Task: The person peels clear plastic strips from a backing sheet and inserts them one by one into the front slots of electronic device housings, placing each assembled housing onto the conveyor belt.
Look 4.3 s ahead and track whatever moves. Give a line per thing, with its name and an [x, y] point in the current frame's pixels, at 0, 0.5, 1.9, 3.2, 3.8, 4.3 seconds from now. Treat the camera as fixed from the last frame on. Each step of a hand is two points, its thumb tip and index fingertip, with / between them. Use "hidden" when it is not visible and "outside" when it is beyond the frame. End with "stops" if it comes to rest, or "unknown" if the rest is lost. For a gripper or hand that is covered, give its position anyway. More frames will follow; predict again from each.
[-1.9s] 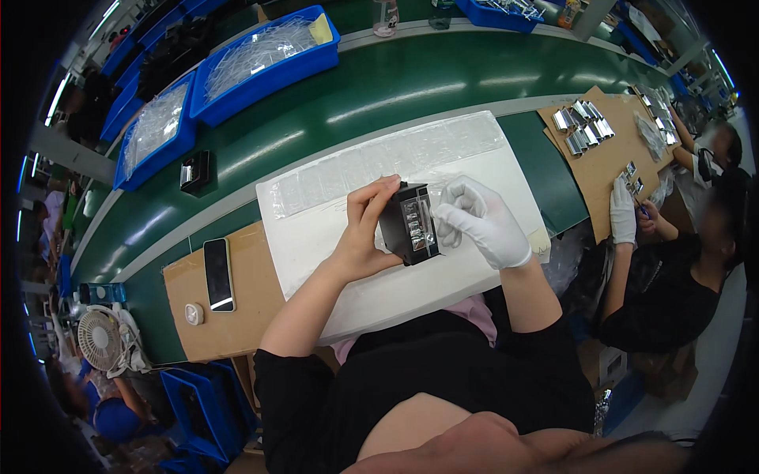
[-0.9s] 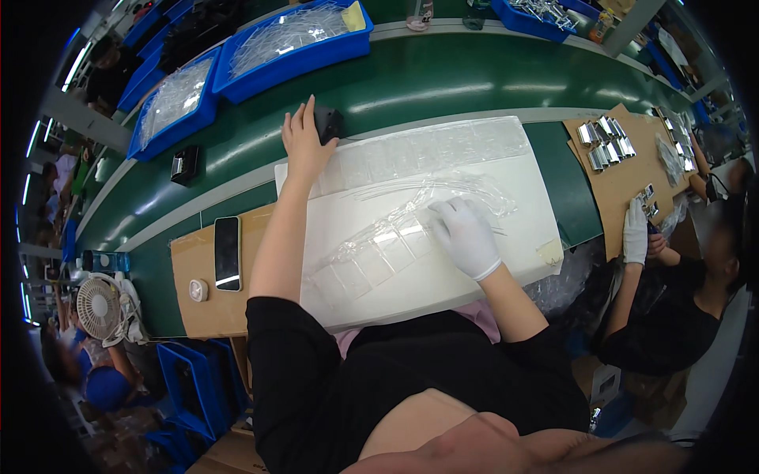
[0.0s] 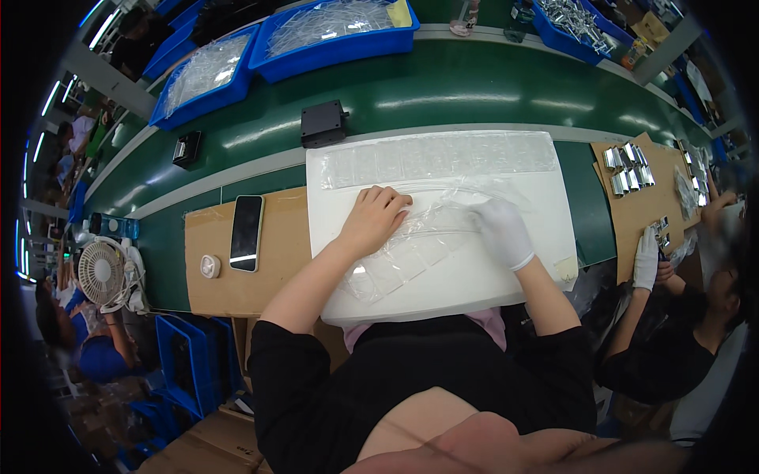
black device housing: [323, 123] [286, 113] [141, 181] stops
crinkled clear backing sheet: [425, 235] [459, 241] stops
left hand: [404, 214]/[406, 202] [314, 141]/[308, 131] [362, 466]/[423, 449] outside [334, 458]/[378, 473] [385, 328]/[421, 314]
right hand: [479, 219]/[475, 201] [534, 195]/[527, 193] [530, 199]/[524, 197] [527, 197]/[521, 197] [525, 199]/[520, 197] [528, 206]/[527, 199]

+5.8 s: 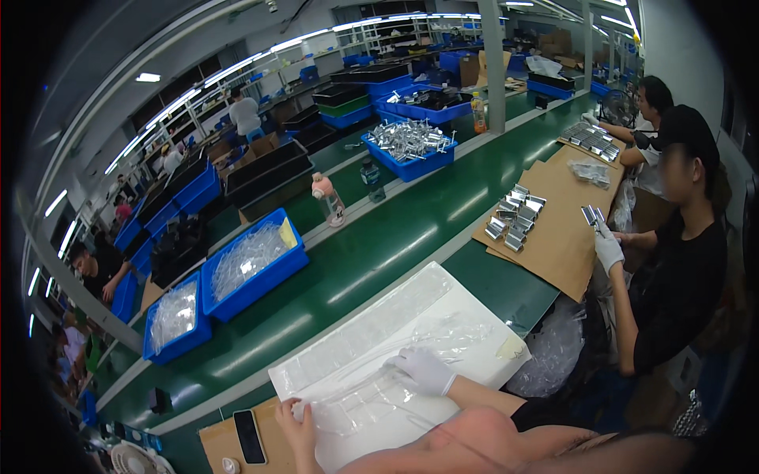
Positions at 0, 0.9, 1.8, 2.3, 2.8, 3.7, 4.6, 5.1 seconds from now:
crinkled clear backing sheet: [385, 382] [391, 380] [414, 363] stops
left hand: [305, 408]/[299, 403] [313, 415]/[306, 413] [306, 364]/[309, 352] [314, 369]/[312, 352] [161, 448]/[117, 425] [192, 354]/[126, 314] [342, 371]/[312, 350] [325, 376]/[326, 352]
right hand: [396, 375]/[390, 364] [395, 367]/[394, 360] [331, 365]/[325, 359] [340, 366]/[334, 363] [334, 370]/[333, 371] [329, 373]/[326, 368] [331, 366]/[327, 362] [328, 373]/[331, 371]

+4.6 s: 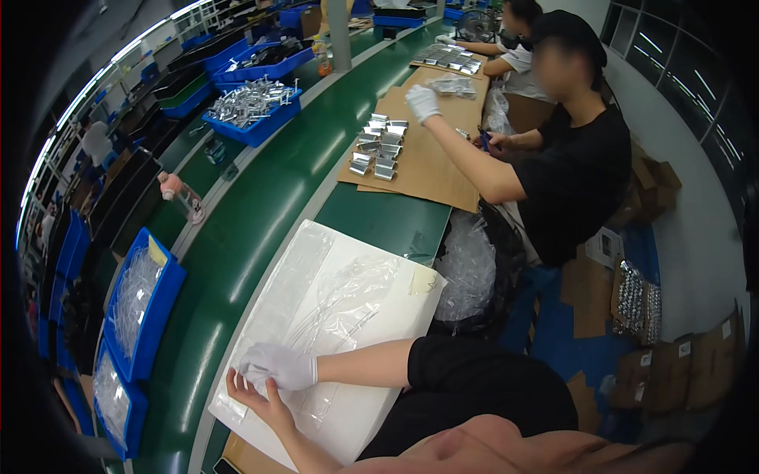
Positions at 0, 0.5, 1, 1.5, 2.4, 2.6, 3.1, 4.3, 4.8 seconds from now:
small clear plastic strip: [251, 373] [256, 374] [256, 379] [255, 384] [265, 384] [265, 385] [259, 391] [260, 383] [251, 381]
left hand: [269, 376]/[231, 367] [256, 390]/[244, 362] [257, 390]/[245, 362] [257, 395]/[230, 366] [273, 392]/[246, 361] [274, 391]/[243, 362] [273, 389]/[233, 366] [271, 379]/[233, 364] [256, 382]/[229, 367]
right hand: [256, 377]/[249, 374] [256, 386]/[258, 382] [257, 388]/[255, 383] [258, 391]/[252, 381] [264, 392]/[268, 384] [263, 391]/[262, 385] [261, 396]/[249, 390] [263, 387]/[251, 383] [258, 387]/[241, 378]

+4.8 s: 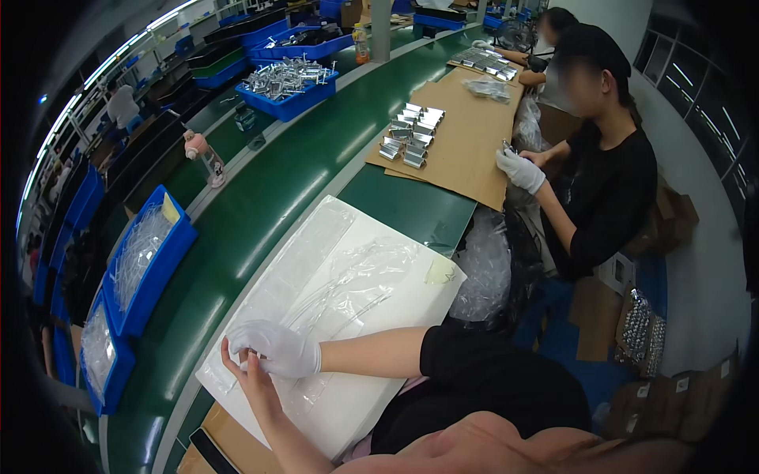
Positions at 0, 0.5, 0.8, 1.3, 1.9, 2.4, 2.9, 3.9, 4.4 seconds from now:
right hand: [252, 361]/[236, 348] [248, 358]/[233, 345] [250, 360]/[236, 350] [254, 366]/[248, 361] [248, 366]/[230, 346] stops

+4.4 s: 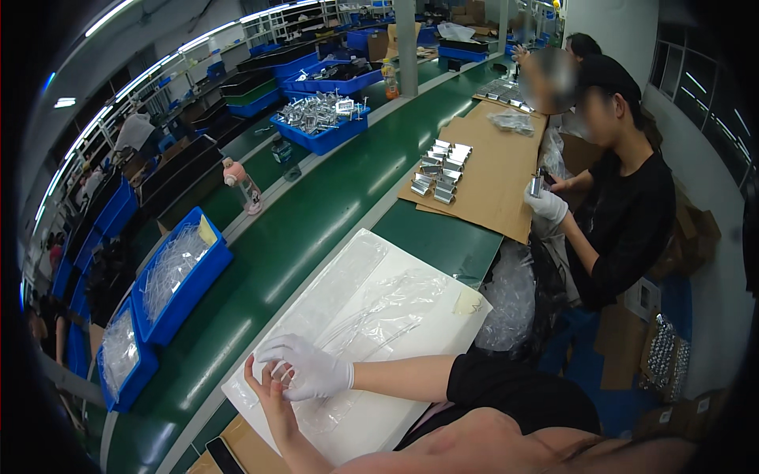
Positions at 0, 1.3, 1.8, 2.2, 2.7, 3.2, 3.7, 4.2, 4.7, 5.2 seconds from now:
small clear plastic strip: [277, 372] [273, 365] [284, 358] [273, 348] [289, 354] [271, 352] [281, 352] [278, 347] [272, 350] [294, 352]
left hand: [274, 379]/[251, 354] [259, 378]/[242, 359] [294, 368]/[251, 356] [281, 360]/[248, 354] [298, 362]/[260, 350] [273, 359]/[247, 357] [286, 361]/[254, 352] [284, 360]/[252, 352] [279, 360]/[245, 356] [304, 361]/[259, 350]
right hand: [282, 385]/[262, 358] [282, 370]/[269, 357] [296, 374]/[276, 355] [299, 372]/[279, 349] [296, 373]/[273, 353] [299, 374]/[277, 355] [295, 371]/[272, 348] [294, 372]/[274, 351] [300, 371]/[277, 355] [300, 374]/[274, 355]

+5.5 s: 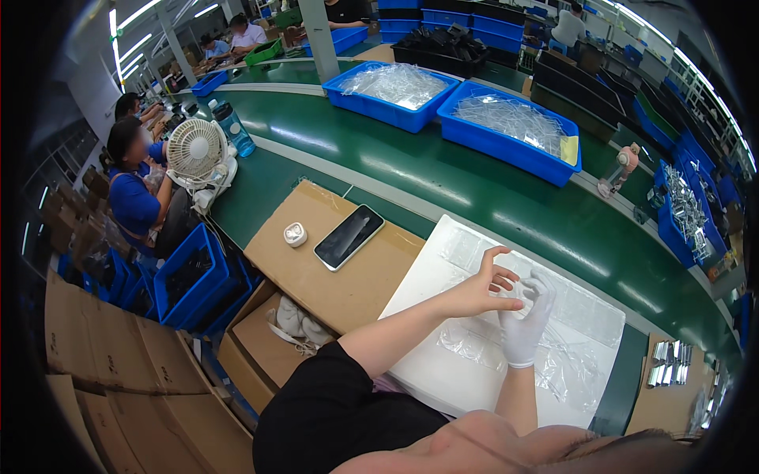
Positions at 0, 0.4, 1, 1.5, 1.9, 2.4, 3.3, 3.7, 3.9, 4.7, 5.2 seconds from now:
small clear plastic strip: [523, 292] [490, 286] [496, 272] [499, 283] [498, 282] [497, 284] [503, 269] [493, 258] [496, 260] [505, 278] [504, 263]
left hand: [518, 309]/[506, 250] [489, 306]/[496, 274] [487, 261]/[488, 231] [505, 288]/[501, 247] [504, 284]/[499, 248] [503, 286]/[501, 249] [501, 273]/[490, 236] [482, 251]/[478, 224] [487, 256]/[484, 227] [500, 287]/[497, 243] [497, 269]/[488, 231]
right hand: [500, 304]/[521, 278] [486, 295]/[492, 279] [500, 287]/[506, 277] [504, 287]/[503, 283] [499, 289]/[502, 286] [501, 288]/[503, 285] [504, 283]/[506, 274] [504, 291]/[509, 276] [502, 291]/[507, 276] [501, 290]/[512, 271] [493, 292]/[501, 275]

